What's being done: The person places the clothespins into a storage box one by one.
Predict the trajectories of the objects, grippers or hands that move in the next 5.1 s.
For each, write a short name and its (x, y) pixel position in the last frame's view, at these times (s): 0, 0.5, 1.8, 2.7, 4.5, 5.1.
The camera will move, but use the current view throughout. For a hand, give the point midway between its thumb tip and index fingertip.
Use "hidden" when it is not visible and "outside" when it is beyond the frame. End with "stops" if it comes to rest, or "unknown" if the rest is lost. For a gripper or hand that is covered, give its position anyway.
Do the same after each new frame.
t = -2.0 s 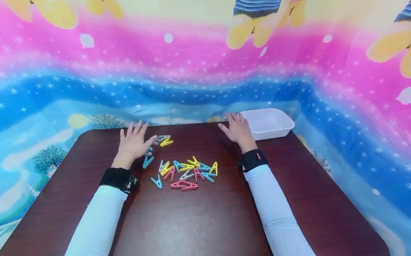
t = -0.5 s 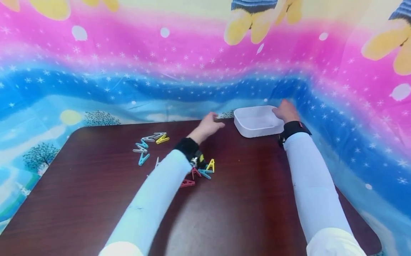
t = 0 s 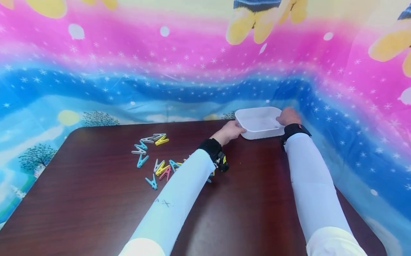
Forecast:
white plastic storage box: (261, 122) (261, 123) (250, 126) (238, 128) (183, 135) (184, 134)
left hand: (247, 128) (246, 129) (230, 123) (216, 126) (158, 134) (159, 136)
right hand: (283, 118) (287, 117) (280, 125) (269, 129) (216, 133) (215, 133)

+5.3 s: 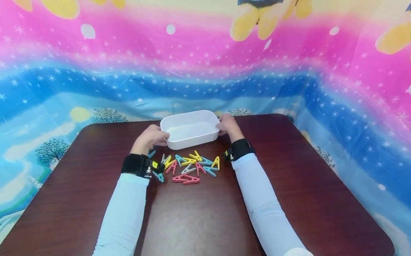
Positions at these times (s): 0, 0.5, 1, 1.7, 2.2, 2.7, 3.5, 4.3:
right hand: (219, 126) (221, 127) (219, 125) (218, 121) (213, 125) (212, 126) (208, 125) (209, 129)

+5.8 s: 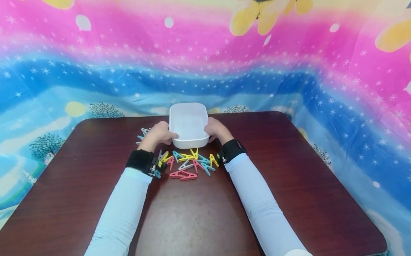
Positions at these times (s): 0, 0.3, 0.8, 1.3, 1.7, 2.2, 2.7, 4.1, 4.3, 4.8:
gray clothespin: (145, 131) hidden hidden hidden (147, 133) (148, 135) (150, 134) (158, 117) (169, 118) (183, 127)
left hand: (176, 135) (170, 121) (147, 120) (151, 130) (147, 134) (149, 138) (151, 137) (163, 119) (173, 119) (188, 128)

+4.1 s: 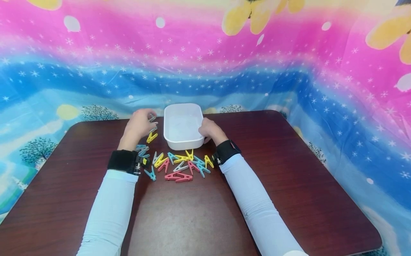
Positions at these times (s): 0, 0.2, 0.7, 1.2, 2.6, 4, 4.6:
gray clothespin: (152, 119) (164, 120) (178, 128) (181, 131) (180, 138) stops
left hand: (157, 120) (168, 120) (183, 129) (186, 134) (186, 135) (154, 124) (156, 134)

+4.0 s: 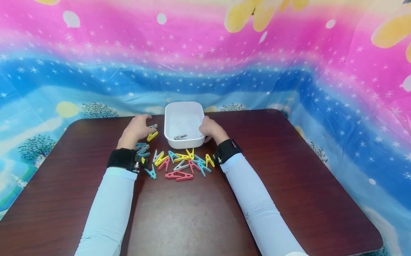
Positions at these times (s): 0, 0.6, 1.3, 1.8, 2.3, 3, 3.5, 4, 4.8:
yellow clothespin: (152, 136) (155, 134) (154, 135) (152, 129) (152, 128) (155, 122) (167, 118) (173, 121) (180, 126)
left hand: (155, 123) (157, 133) (154, 135) (153, 129) (153, 128) (156, 120) (169, 117) (176, 120) (181, 126)

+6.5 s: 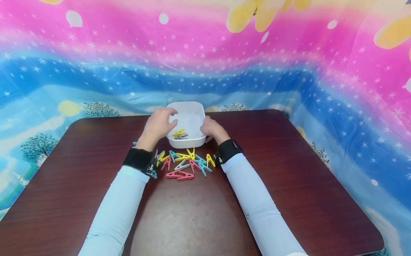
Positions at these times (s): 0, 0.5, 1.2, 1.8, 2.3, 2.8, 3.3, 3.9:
gray clothespin: hidden hidden (156, 129) (157, 132) (155, 125) (160, 120) (173, 121) (184, 129)
left hand: (178, 117) (158, 118) (158, 130) (157, 131) (156, 126) (162, 121) (176, 120) (188, 130)

